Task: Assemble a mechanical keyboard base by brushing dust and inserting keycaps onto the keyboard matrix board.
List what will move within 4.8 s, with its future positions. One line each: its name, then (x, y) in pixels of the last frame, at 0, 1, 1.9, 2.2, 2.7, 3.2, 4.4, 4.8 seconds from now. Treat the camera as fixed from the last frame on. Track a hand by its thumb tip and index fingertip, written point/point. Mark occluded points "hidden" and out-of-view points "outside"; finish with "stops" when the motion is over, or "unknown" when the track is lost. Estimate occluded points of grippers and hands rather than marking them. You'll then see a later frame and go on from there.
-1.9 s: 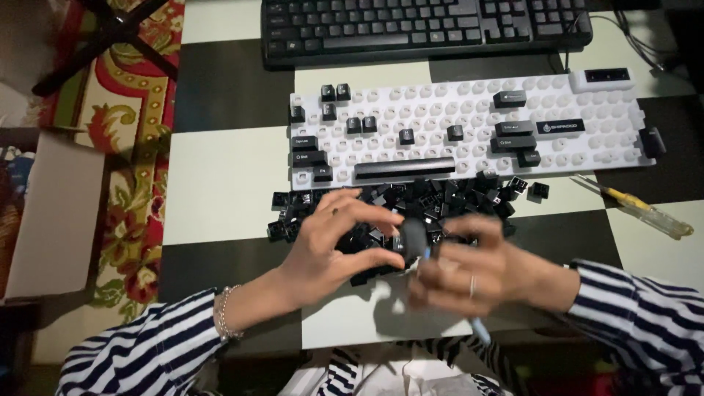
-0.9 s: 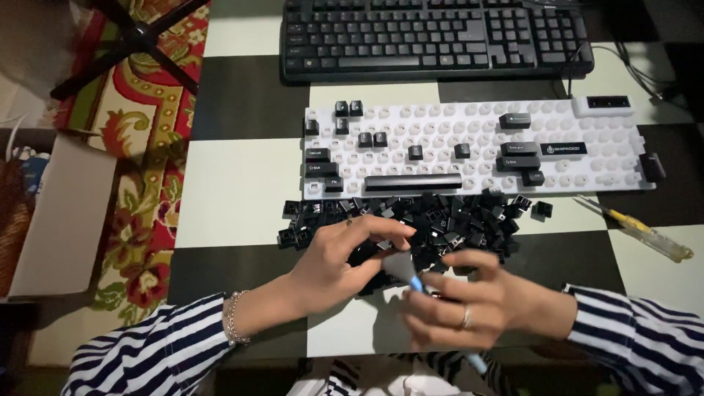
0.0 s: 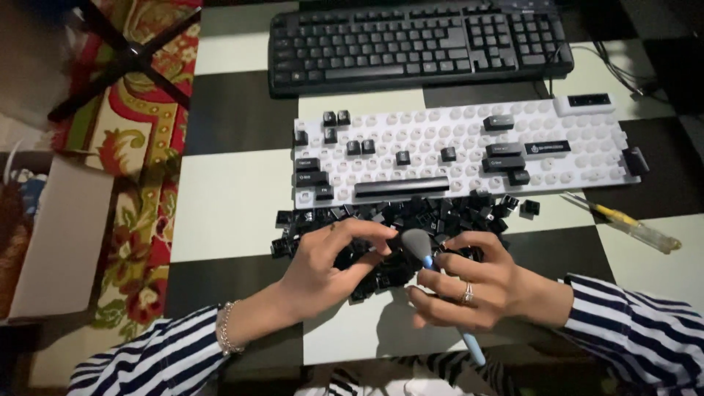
blue-handled dusting brush: (445, 295) (446, 270) (431, 272) (429, 278) (436, 269) (443, 268) (456, 252) (456, 219)
black keycap: (391, 243) (383, 224) (385, 225) (385, 223) (386, 225) (388, 233) (394, 235) (388, 215)
left hand: (381, 258)/(388, 234) (380, 239)/(379, 203) (380, 239)/(387, 218) (376, 236)/(385, 215) (377, 236)/(383, 205) (382, 247)/(385, 214) (388, 253)/(388, 215) (372, 224)/(378, 190)
right hand: (409, 317)/(414, 292) (411, 283)/(413, 268) (409, 298)/(410, 280) (405, 303)/(409, 281) (406, 293)/(409, 271) (412, 286)/(418, 266) (410, 245)/(404, 221) (406, 223)/(399, 200)

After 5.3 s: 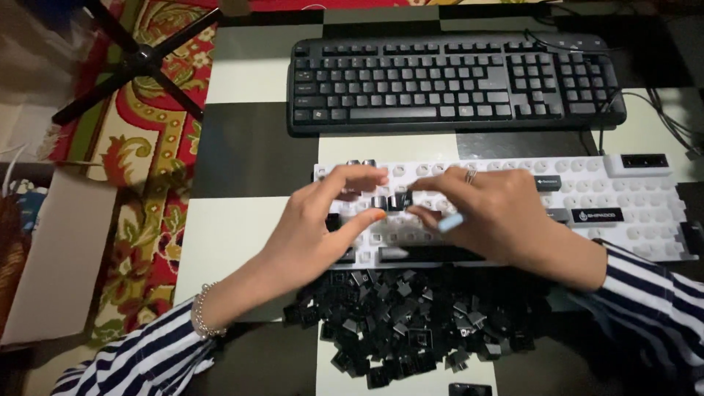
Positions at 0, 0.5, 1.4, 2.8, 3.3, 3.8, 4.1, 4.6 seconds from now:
blue-handled dusting brush: (475, 211) (464, 171) (501, 154) (520, 160) (499, 170) (552, 247) (509, 301) (431, 298)
black keycap: (403, 200) (404, 164) (438, 137) (452, 150) (448, 159) (439, 169) stops
left hand: (381, 217)/(381, 177) (385, 181)/(382, 146) (418, 143)/(430, 122) (429, 165)/(448, 142) (432, 173)/(444, 150) (366, 277)/(352, 178) (344, 383)/(299, 252) (393, 365)/(368, 248)
right hand: (416, 217)/(415, 193) (413, 175)/(415, 154) (449, 154)/(454, 133) (474, 168)/(463, 137) (472, 179)/(459, 149) (500, 248)/(483, 188) (467, 340)/(444, 295) (413, 339)/(391, 310)

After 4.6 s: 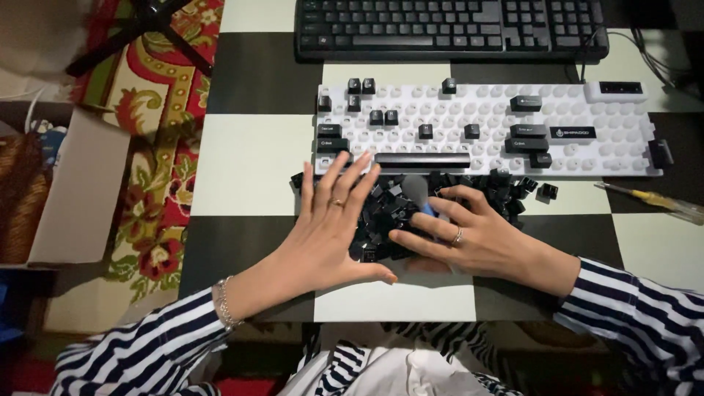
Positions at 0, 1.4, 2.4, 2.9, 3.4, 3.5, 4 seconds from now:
blue-handled dusting brush: (435, 224) (497, 254) (466, 275) (449, 249) (473, 264) (445, 267) (444, 263)
black keycap: hidden hidden (322, 170) (416, 201) (404, 192) (409, 198) (406, 206)
left hand: (394, 285)/(372, 170) (393, 254)/(388, 194) (316, 180)/(329, 162) (408, 210)/(423, 187) (395, 205)/(408, 179) (397, 210)/(413, 185) (398, 220)/(417, 190)
right hand: (414, 265)/(394, 235) (444, 260)/(448, 239) (431, 286)/(437, 273) (427, 290)/(414, 257) (452, 313)/(437, 274) (431, 302)/(422, 276) (426, 297)/(423, 266)

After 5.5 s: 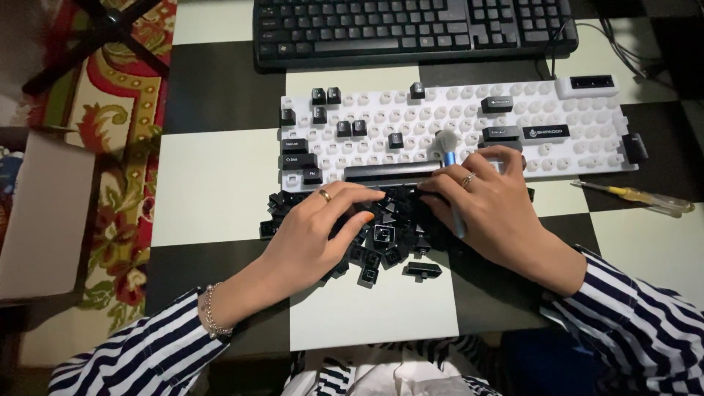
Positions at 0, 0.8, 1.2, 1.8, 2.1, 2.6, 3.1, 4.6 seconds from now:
blue-handled dusting brush: (453, 184) (441, 199) (438, 208) (422, 291) (429, 286) (426, 288) (432, 283) (460, 232)
black keycap: hidden (407, 210) (402, 217) (386, 223) (384, 223) (386, 218) (390, 225) (383, 216)
left hand: (367, 221)/(375, 198) (399, 231)/(398, 200) (397, 238)/(403, 207) (381, 236)/(385, 214) (381, 237)/(382, 218) (381, 234)/(384, 210) (387, 242)/(391, 220) (377, 227)/(375, 207)
right hand: (429, 203)/(427, 187) (422, 225)/(414, 202) (418, 233)/(418, 211) (420, 301)/(417, 295) (415, 286)/(416, 288) (419, 294)/(414, 295) (422, 291)/(414, 292) (430, 250)/(423, 243)

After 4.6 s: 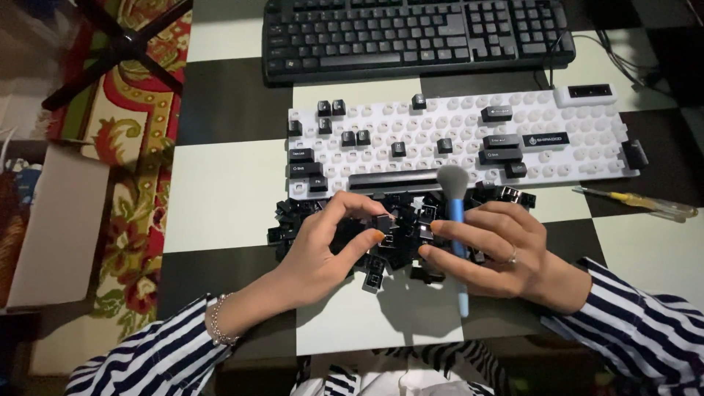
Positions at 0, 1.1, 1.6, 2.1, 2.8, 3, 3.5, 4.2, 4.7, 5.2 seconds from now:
blue-handled dusting brush: (459, 240) (470, 233) (462, 233) (460, 148) (401, 102) (396, 96) (398, 95) (394, 97) (392, 98) (421, 98)
black keycap: (384, 224) (419, 220) (409, 220) (410, 145) (352, 110) (350, 107) (355, 114) (353, 114) (350, 108) (354, 116)
left hand: (378, 236)/(376, 216) (414, 240)/(404, 216) (404, 236)/(393, 215) (346, 176)/(337, 141) (324, 124)/(333, 94) (325, 127)/(336, 96) (323, 130)/(321, 60) (322, 158)/(321, 66) (330, 179)/(333, 94) (329, 188)/(328, 90)
right hand: (430, 258)/(423, 250) (428, 226)/(428, 201) (422, 231)/(421, 206) (430, 168)/(416, 135) (374, 125)/(363, 100) (371, 121)/(361, 98) (373, 119)/(361, 99) (370, 122)/(359, 97) (367, 125)/(356, 99) (397, 116)/(379, 84)

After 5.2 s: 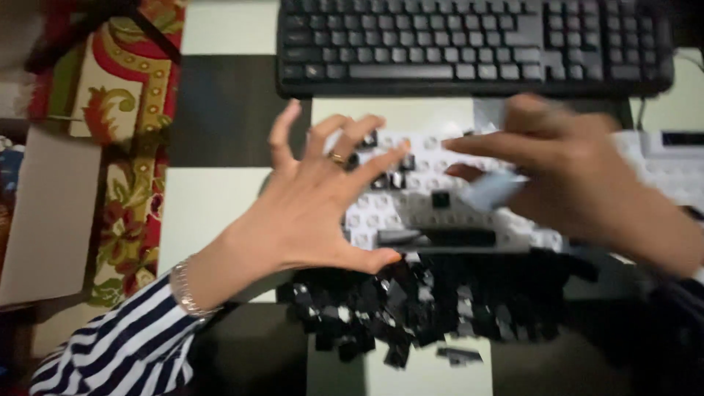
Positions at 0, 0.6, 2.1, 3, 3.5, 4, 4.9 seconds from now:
blue-handled dusting brush: (512, 171) (559, 332) (516, 326) (520, 380) outside (496, 373) (571, 354)
black keycap: hidden hidden (453, 308) (445, 331) (451, 330) (448, 332) (500, 329)
left hand: (393, 269)/(397, 151) outside/(427, 286) (437, 334)/(437, 291) (438, 351)/(449, 322) (440, 345)/(461, 321) (437, 346)/(458, 325) (481, 347)/(507, 300)
right hand: (475, 184)/(459, 146) (502, 359)/(492, 298) (460, 314)/(458, 291) outside/(473, 365) outside/(482, 394) outside/(480, 362) (501, 332)/(509, 312)

